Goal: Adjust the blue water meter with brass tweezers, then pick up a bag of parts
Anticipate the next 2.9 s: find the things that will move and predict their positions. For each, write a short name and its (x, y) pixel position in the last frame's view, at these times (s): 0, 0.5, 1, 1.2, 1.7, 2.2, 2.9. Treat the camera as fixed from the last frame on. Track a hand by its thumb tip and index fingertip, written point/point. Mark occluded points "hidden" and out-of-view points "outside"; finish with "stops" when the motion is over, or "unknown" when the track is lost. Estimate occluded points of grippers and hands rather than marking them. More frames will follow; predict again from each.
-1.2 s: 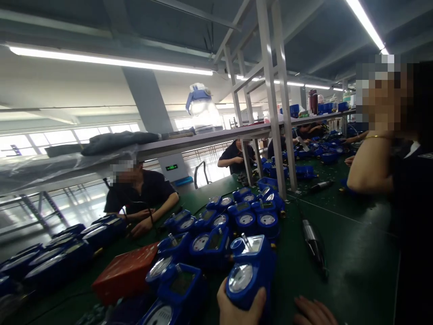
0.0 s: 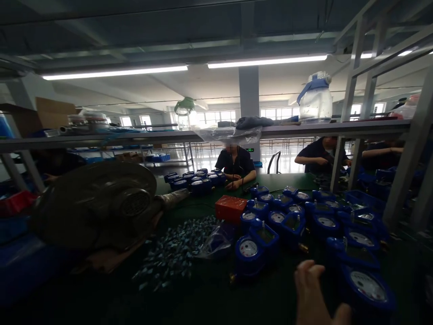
blue water meter: (254, 248) (264, 248) (265, 259) stops
clear plastic bag of blue parts: (219, 241) (219, 241) (219, 241) (217, 249) (213, 296) outside outside
left hand: (335, 296)/(316, 265) (268, 272)/(256, 244) (202, 261)/(201, 250) (204, 259)/(203, 257) (178, 315)/(188, 304) outside outside

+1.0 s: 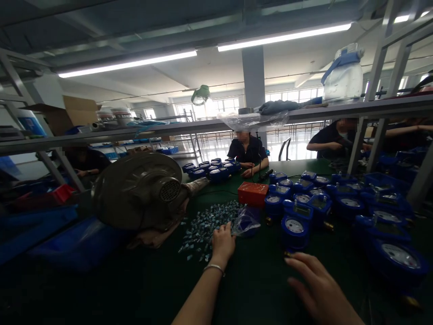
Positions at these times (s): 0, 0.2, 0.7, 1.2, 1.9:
clear plastic bag of blue parts: (248, 222) (247, 223) (253, 258) outside outside
left hand: (235, 233)/(232, 225) (237, 232)/(235, 230) (228, 270)/(233, 263) outside (230, 315)/(223, 300)
right hand: (282, 273)/(275, 252) (261, 241)/(255, 222) (273, 295)/(261, 294) outside (290, 301)/(291, 307)

